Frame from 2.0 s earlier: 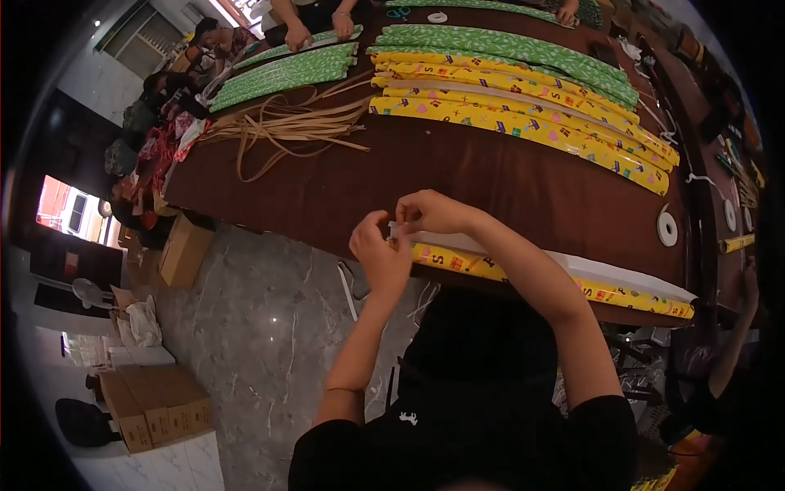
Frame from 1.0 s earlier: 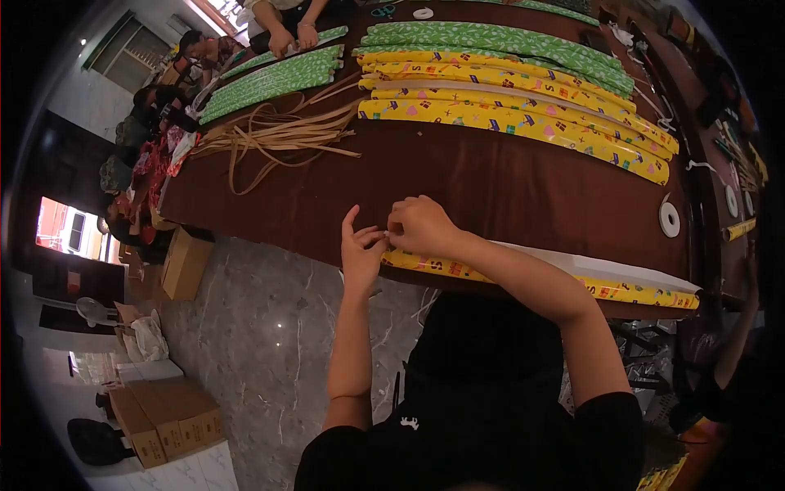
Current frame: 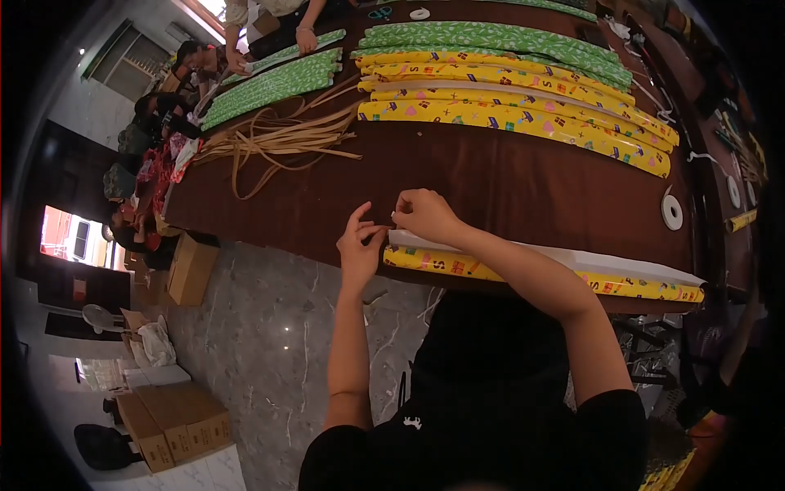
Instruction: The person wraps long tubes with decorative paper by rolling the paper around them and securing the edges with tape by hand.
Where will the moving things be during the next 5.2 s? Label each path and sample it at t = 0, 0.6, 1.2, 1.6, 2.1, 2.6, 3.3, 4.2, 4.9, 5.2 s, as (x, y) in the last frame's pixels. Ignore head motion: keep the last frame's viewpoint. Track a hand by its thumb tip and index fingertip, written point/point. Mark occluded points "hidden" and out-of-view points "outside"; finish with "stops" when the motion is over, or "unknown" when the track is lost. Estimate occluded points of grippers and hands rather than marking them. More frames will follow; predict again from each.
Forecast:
yellow patterned wrapping paper roll: (552, 275) (552, 276) (578, 276) (600, 277) (595, 268) (601, 274) (557, 266) (525, 247) (515, 241) (515, 248)
white tape backing strip: hidden hidden (493, 189) (759, 225) hidden hidden hidden hidden hidden hidden
left hand: (380, 234)/(373, 209) (387, 230)/(378, 203) (530, 290)/(539, 270) (530, 282)/(544, 262) (492, 269)/(507, 248) (483, 268)/(495, 248) (488, 272)/(500, 250) (503, 258)/(508, 236) stops
right hand: (395, 218)/(401, 216) (396, 216)/(402, 215) (470, 122)/(464, 130) unknown

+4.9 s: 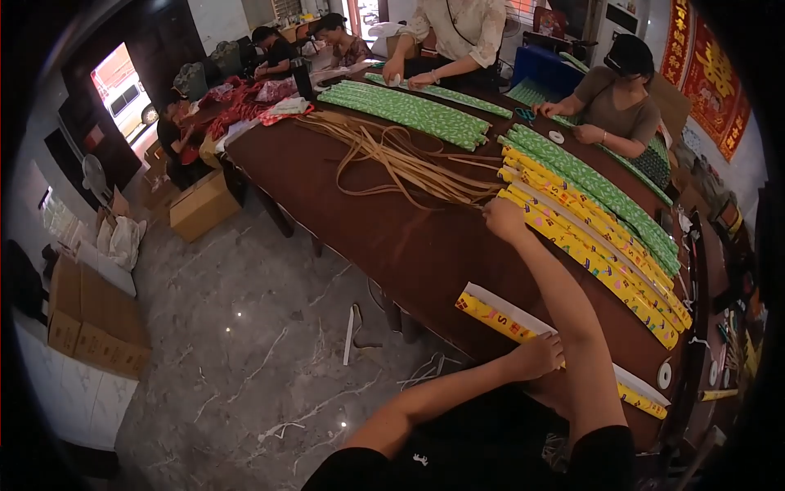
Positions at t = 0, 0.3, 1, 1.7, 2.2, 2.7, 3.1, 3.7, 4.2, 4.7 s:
yellow patterned wrapping paper roll: (569, 356) (569, 361) (580, 365) (599, 374) (600, 377) (587, 377) (574, 369) (578, 367) (571, 365) (561, 366)
long brown paper strip: (411, 176) (420, 182) (478, 162) (623, 293) (683, 363) (714, 405) (561, 370) (571, 375) (546, 373) (553, 374)
left hand: (553, 365)/(561, 353) (557, 364)/(566, 349) (555, 365)/(569, 350) (561, 370)/(576, 356) (554, 363)/(572, 351) (554, 370)/(571, 354) (553, 370)/(562, 355) (510, 330)/(509, 319) (466, 295)/(466, 293) (456, 287)/(455, 286)
right hand: (487, 217)/(487, 215) (499, 217)/(501, 216) (589, 181)/(579, 172) (730, 233)/(724, 221) unknown

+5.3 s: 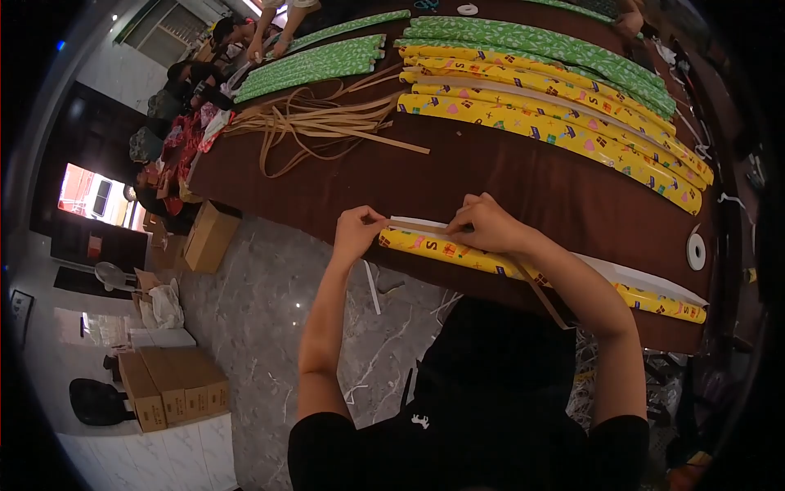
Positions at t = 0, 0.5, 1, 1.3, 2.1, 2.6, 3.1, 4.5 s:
yellow patterned wrapping paper roll: (540, 270) (542, 272) (542, 273) (544, 275) (541, 273) (547, 274) (563, 277) (593, 284)
long brown paper strip: (532, 282) (534, 283) (530, 282) (530, 282) (528, 279) (550, 282) (569, 264) (595, 272)
left hand: (385, 222)/(382, 222) (387, 221)/(383, 221) (385, 222)/(381, 221) (387, 221)/(382, 221) (457, 248)/(457, 238) (461, 252)/(459, 239) (458, 251)/(462, 238) (587, 297)/(594, 269)
right hand: (457, 241)/(449, 235) (456, 240)/(450, 234) (454, 239)/(449, 235) (456, 238)/(450, 233) (467, 242)/(468, 226) (517, 256)/(524, 260) (604, 272)/(613, 279) (599, 268)/(615, 272)

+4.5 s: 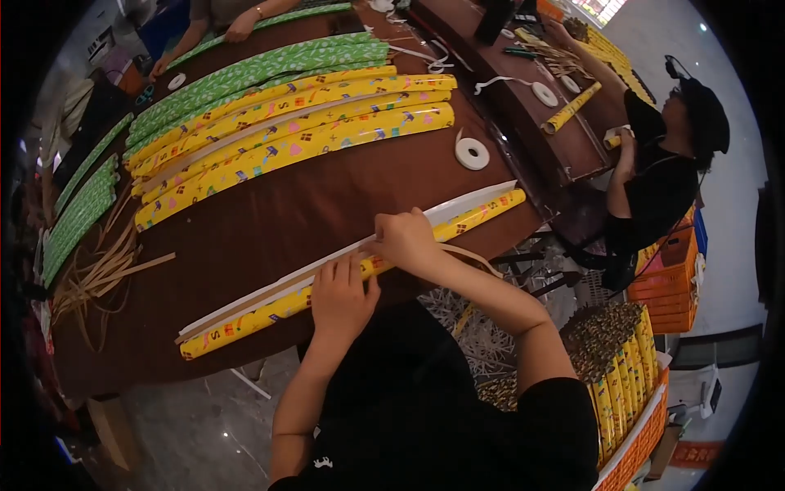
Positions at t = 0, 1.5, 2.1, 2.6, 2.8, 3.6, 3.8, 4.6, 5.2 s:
yellow patterned wrapping paper roll: (365, 266) (389, 267) (375, 277) (342, 290) (342, 295) (329, 297) (321, 298) (338, 295) (334, 300)
long brown paper strip: (362, 254) (385, 255) (369, 260) (337, 280) (337, 286) (331, 286) (320, 285) (338, 283) (334, 288)
left hand: (370, 280)/(356, 254) (347, 299)/(347, 273) (351, 299)/(347, 276) (332, 308)/(329, 286) (331, 312)/(327, 289) (338, 321)/(326, 292) (329, 321)/(321, 294) (326, 313)/(328, 284) (324, 312)/(328, 288)
right hand: (366, 246)/(384, 238) (493, 200)/(500, 199) (451, 259)/(457, 239) (400, 282)/(393, 262) (398, 293)/(392, 269) (396, 272)/(393, 262) (391, 276)/(392, 262) (384, 293)/(374, 270) (384, 296)/(381, 274)

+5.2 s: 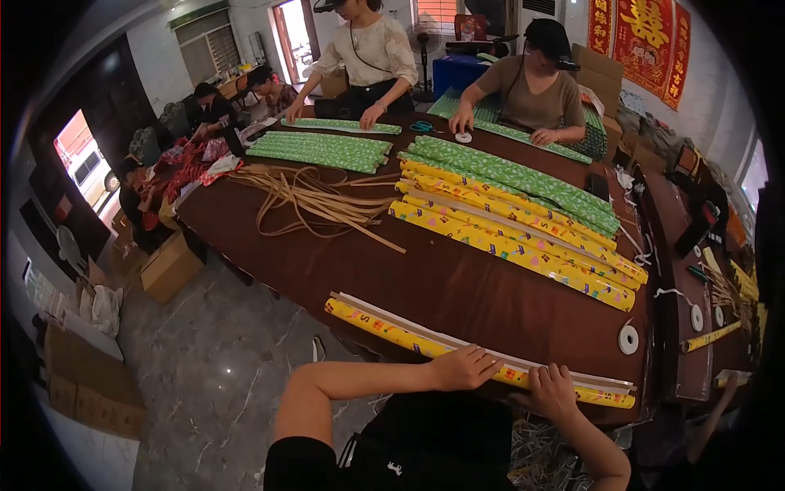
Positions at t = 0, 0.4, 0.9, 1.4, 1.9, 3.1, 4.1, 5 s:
yellow patterned wrapping paper roll: (495, 368) (491, 365) (495, 361) (472, 357) (482, 368) (484, 373) (547, 390) (543, 386)
long brown paper strip: (503, 361) (499, 356) (501, 351) (468, 343) (484, 355) hidden hidden hidden
left hand: (485, 370)/(504, 356) (488, 380)/(506, 359) (490, 376)/(507, 361) (489, 381)/(500, 368) (483, 386)/(497, 374) (491, 379)/(512, 358) (483, 379)/(505, 364) (483, 378)/(507, 361)
right hand: (522, 391)/(534, 375) (523, 389)/(537, 375) (525, 392)/(536, 371) (510, 361)/(509, 343) (506, 365)/(508, 361) (499, 397)/(497, 384) (628, 411)/(619, 416) (632, 402)/(624, 407)

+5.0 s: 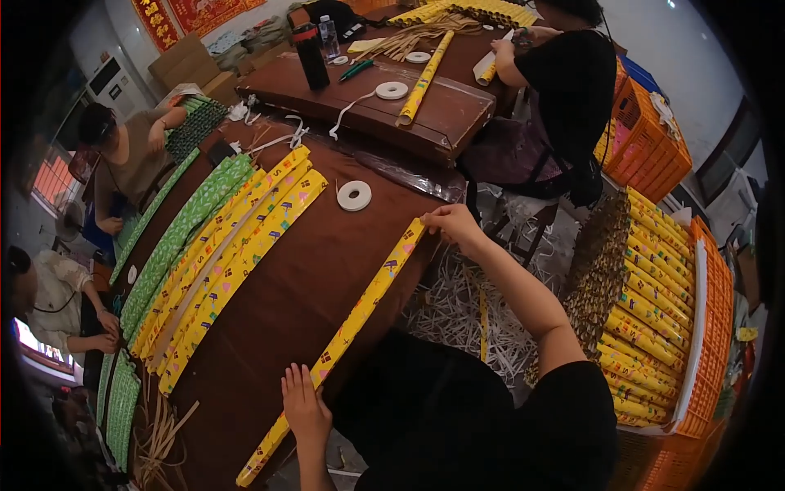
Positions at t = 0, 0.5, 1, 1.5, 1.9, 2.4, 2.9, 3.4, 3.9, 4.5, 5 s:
yellow patterned wrapping paper roll: (342, 335) (339, 338) (327, 358) (318, 369) (324, 355) (337, 341) stops
right hand: (421, 216)/(426, 224) (419, 215)/(425, 225) (420, 218)/(437, 228) (330, 395)/(295, 369) (331, 410)/(296, 372) (399, 291)/(388, 249) (431, 225)/(435, 215) (411, 232)/(421, 209) (412, 235)/(417, 204) (410, 240)/(416, 206) (409, 240)/(416, 205)

